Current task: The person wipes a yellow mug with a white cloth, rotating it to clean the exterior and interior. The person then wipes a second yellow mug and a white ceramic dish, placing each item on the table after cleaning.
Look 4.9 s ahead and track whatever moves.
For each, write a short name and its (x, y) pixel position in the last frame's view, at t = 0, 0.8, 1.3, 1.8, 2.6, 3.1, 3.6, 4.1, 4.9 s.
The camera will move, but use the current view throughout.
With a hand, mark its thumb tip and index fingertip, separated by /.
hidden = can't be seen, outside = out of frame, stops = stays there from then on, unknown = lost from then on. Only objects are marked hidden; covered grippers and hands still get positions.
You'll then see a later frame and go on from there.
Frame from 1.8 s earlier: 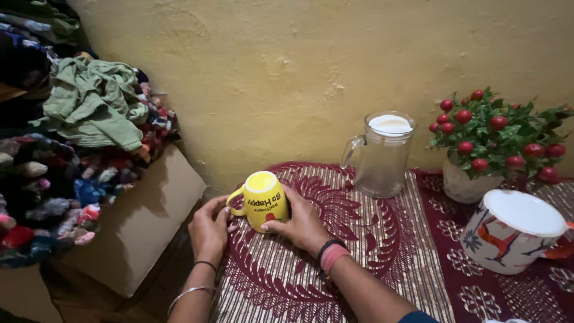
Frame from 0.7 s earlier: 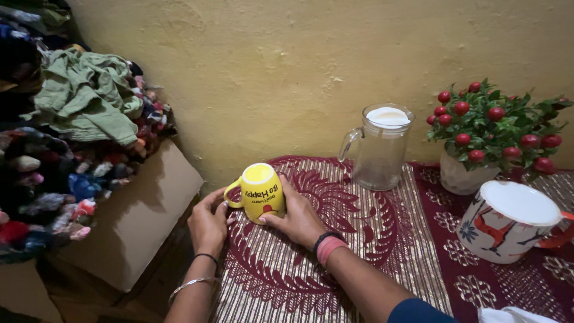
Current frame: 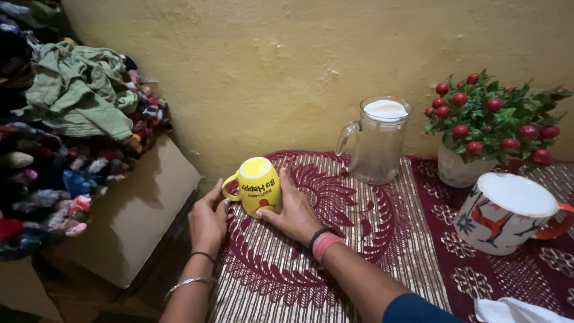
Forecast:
yellow and white Smile mug: hidden hidden outside outside outside outside (516, 252) (436, 265) (442, 235)
white cloth: (520, 312) (520, 312) (520, 312) (520, 312) (520, 312) (520, 312) (520, 312) outside (532, 290)
left hand: (226, 200)/(219, 179) (253, 200)/(216, 165) (410, 189)/(365, 140) outside outside outside outside/(492, 222) (471, 275)/(410, 248) (470, 273)/(413, 212)
right hand: (259, 213)/(288, 166) (326, 203)/(337, 150) (478, 230)/(504, 166) outside outside outside outside outside (531, 304)/(551, 283)

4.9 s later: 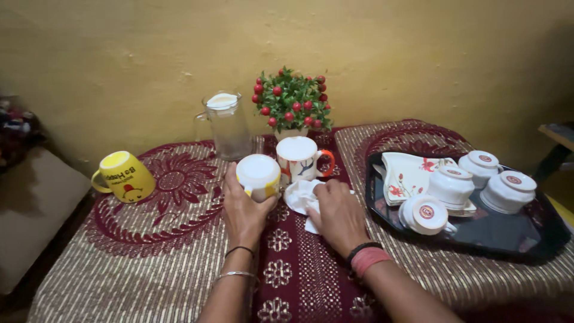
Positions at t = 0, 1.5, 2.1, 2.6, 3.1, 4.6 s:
white cloth: (304, 198) (315, 203) stops
black tray with white cups and dish: (462, 206) (459, 206) (450, 183) (252, 176) (89, 231) (123, 247)
left hand: (276, 199)/(232, 164) (388, 140)/(372, 167) (346, 113)/(340, 150) (46, 114)/(103, 154) outside (19, 243)/(34, 256)
right hand: (308, 209)/(317, 192) (538, 211)/(541, 206) (540, 178)/(541, 171) (345, 133)/(359, 135) (218, 173)/(225, 163) (202, 181)/(204, 176)

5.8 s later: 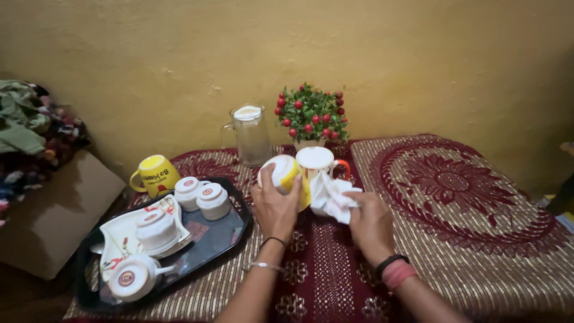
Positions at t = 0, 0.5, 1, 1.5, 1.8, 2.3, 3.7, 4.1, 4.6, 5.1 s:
yellow and white Smile mug: (285, 182) (291, 208) (297, 206) (302, 205) (299, 212) (309, 205) (318, 225) (319, 197) (321, 203) (319, 226)
white cloth: (334, 196) (324, 210) (323, 227) (332, 221) (307, 248) (327, 220) (326, 252) (341, 215) (342, 217) (326, 250)
left hand: (298, 179)/(272, 165) (273, 196)/(291, 198) (263, 184)/(293, 182) (264, 192)/(287, 195) (266, 185)/(299, 189) (273, 185)/(299, 184) (296, 201)/(303, 203) (293, 190)/(314, 188) (286, 188)/(311, 204) (289, 199)/(310, 211)
right hand: (357, 207)/(349, 195) (315, 263)/(308, 213) (297, 230)/(293, 216) (328, 204)/(311, 198) (286, 249)/(283, 216) (301, 221)/(300, 204) (314, 258)/(300, 224) (317, 234)/(315, 198) (315, 229)/(320, 198) (332, 263)/(309, 246)

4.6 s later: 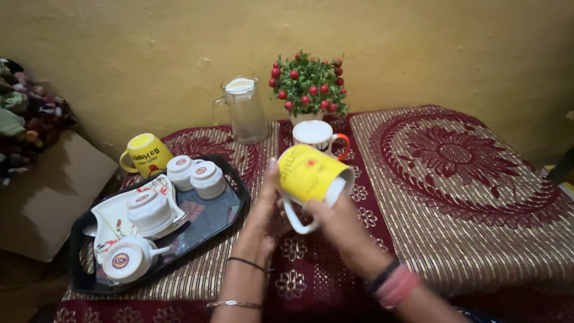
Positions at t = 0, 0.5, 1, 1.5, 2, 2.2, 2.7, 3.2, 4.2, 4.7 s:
yellow and white Smile mug: (313, 177) (312, 200) (314, 203) (310, 190) (315, 179) (315, 199) (325, 199) (311, 212) (292, 193) (295, 199)
white cloth: (335, 190) (320, 225) (318, 223) (317, 221) (338, 202) (332, 225) hidden hidden (333, 197) (341, 197)
left hand: (274, 162)/(302, 178) (278, 174)/(302, 185) (298, 178)/(306, 181) (279, 165)/(298, 165) (285, 162)/(309, 162) (296, 172)/(311, 177) (321, 188)/(318, 167) (303, 189)/(308, 182) (286, 171)/(294, 163) (284, 177)/(301, 179)
right hand: (307, 203)/(311, 171) (326, 238)/(302, 222) (310, 229)/(304, 195) (298, 232)/(292, 193) (309, 220)/(307, 179) (309, 216)/(308, 187) (366, 171)/(335, 180) (316, 235)/(303, 221) (319, 195)/(305, 181) (298, 230)/(297, 201)

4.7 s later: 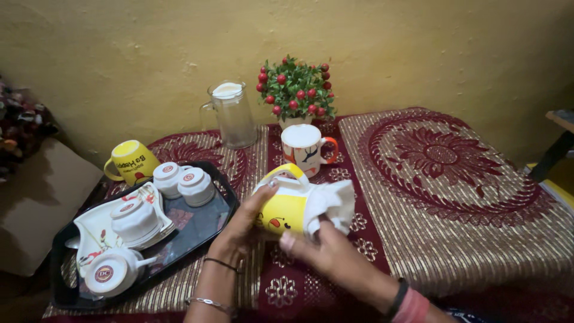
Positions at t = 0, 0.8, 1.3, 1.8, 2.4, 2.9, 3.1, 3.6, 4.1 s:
yellow and white Smile mug: (285, 207) (292, 205) (292, 215) (290, 201) (311, 222) (294, 210) (301, 199) (318, 211) (306, 213)
white cloth: (330, 204) (328, 216) (328, 214) (327, 211) (348, 224) (347, 198) (345, 174) (352, 171) (337, 206)
left hand: (273, 185)/(290, 187) (288, 193)/(280, 171) (285, 186)/(299, 196) (285, 191)/(277, 166) (304, 197)/(307, 186) (280, 183)/(298, 186) (270, 176)/(298, 184) (300, 203)/(299, 180) (324, 215)/(284, 180)
right hand: (287, 239)/(286, 209) (310, 216)/(303, 196) (326, 218)/(300, 212) (314, 214)/(308, 193) (317, 243)/(291, 222) (315, 217)/(304, 203) (313, 198)/(313, 184) (377, 155)/(353, 164) (336, 229)/(331, 209)

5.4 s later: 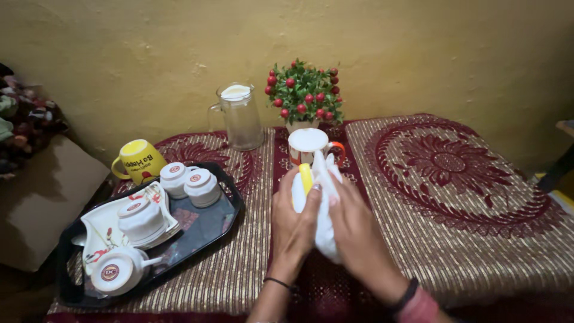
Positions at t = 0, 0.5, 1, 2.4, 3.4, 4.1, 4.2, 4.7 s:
yellow and white Smile mug: (307, 197) (305, 194) (302, 204) (338, 214) (329, 199) (317, 218) (335, 209) (312, 223)
white cloth: (326, 202) (320, 187) (313, 177) (349, 182) (360, 184) (319, 176) (344, 171) (314, 180)
left hand: (318, 188)/(298, 167) (305, 182)/(298, 169) (301, 191)/(298, 186) (320, 190)/(320, 179) (280, 189)/(301, 173) (305, 187)/(311, 184) (310, 182)/(312, 193) (302, 184)/(309, 187)
right hand: (336, 202)/(333, 180) (320, 199)/(318, 170) (320, 201)/(312, 176) (359, 163)/(336, 175) (354, 169)/(323, 171) (326, 201)/(336, 166) (353, 170)/(342, 184) (317, 214)/(321, 175)

